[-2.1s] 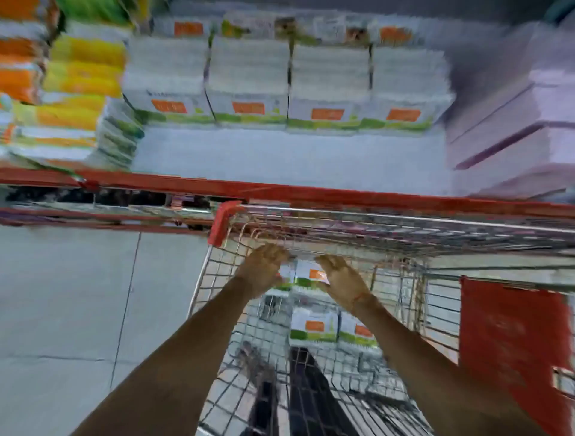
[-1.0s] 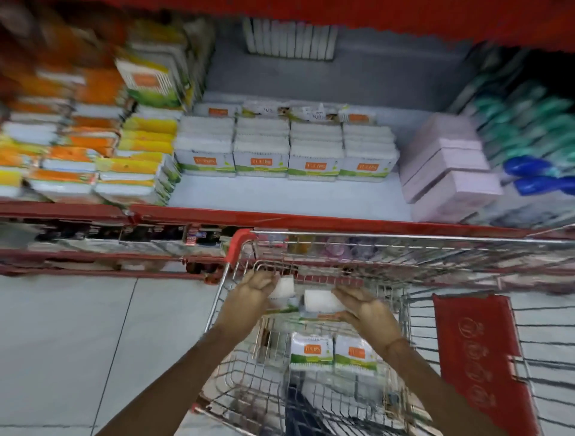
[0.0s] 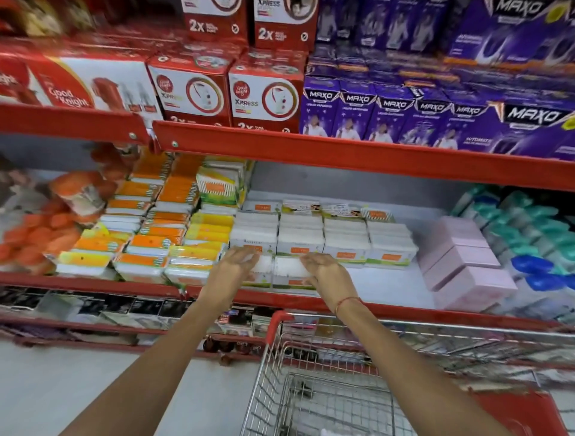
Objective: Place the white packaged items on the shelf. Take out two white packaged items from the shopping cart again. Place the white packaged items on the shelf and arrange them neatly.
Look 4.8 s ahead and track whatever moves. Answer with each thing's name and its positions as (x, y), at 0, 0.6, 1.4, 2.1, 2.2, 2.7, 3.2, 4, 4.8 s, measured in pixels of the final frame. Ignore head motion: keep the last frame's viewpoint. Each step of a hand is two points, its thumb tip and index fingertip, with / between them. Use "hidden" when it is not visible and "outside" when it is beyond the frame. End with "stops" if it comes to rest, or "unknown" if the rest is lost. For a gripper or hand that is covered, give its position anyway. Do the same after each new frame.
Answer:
white cotton bud pack with orange label: (255, 270) (248, 273) (237, 272) (237, 272) (237, 272) (237, 272) (237, 272) (237, 272) (244, 269)
white cotton bud pack with orange label: (334, 432) (334, 432) (334, 432) outside outside (342, 414) (364, 307) (360, 283) (357, 284)
white cotton bud pack with orange label: outside outside outside outside outside (380, 418) (412, 307) (402, 287) (406, 287)
left hand: (235, 292)/(250, 266) (260, 290)/(251, 267) (339, 405)/(345, 398) outside/(347, 424) outside/(349, 424) outside/(334, 412) (328, 346)/(355, 304) (345, 286)/(367, 256) (238, 266)/(240, 275)
right hand: (304, 275)/(300, 249) (300, 293)/(306, 264) (385, 426)/(378, 418) outside outside outside/(388, 417) (426, 341)/(423, 303) (413, 290)/(403, 264) (297, 273)/(301, 278)

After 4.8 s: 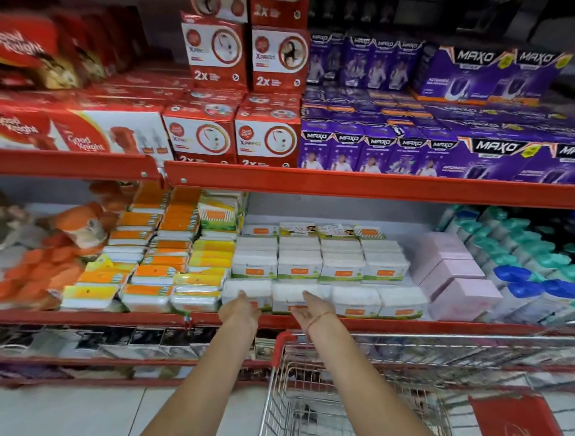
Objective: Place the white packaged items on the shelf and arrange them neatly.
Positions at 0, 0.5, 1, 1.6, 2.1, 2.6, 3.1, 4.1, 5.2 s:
white cotton bud pack with orange label: (247, 293) (252, 280) stops
white cotton bud pack with orange label: (299, 296) (299, 287) (299, 278) stops
white cotton bud pack with orange label: (356, 301) (356, 301) (356, 301) (353, 300) (341, 286) (347, 280) stops
white cotton bud pack with orange label: (402, 302) (402, 302) (402, 302) (403, 300) (392, 286) (394, 281) stops
left hand: (242, 290)/(243, 299) (251, 279)/(252, 282) (252, 275)/(256, 285) (340, 293)/(348, 316) (334, 276)/(331, 293) (337, 270)/(340, 286) (276, 277)/(261, 234) (320, 278)/(301, 227) (367, 287)/(348, 240)

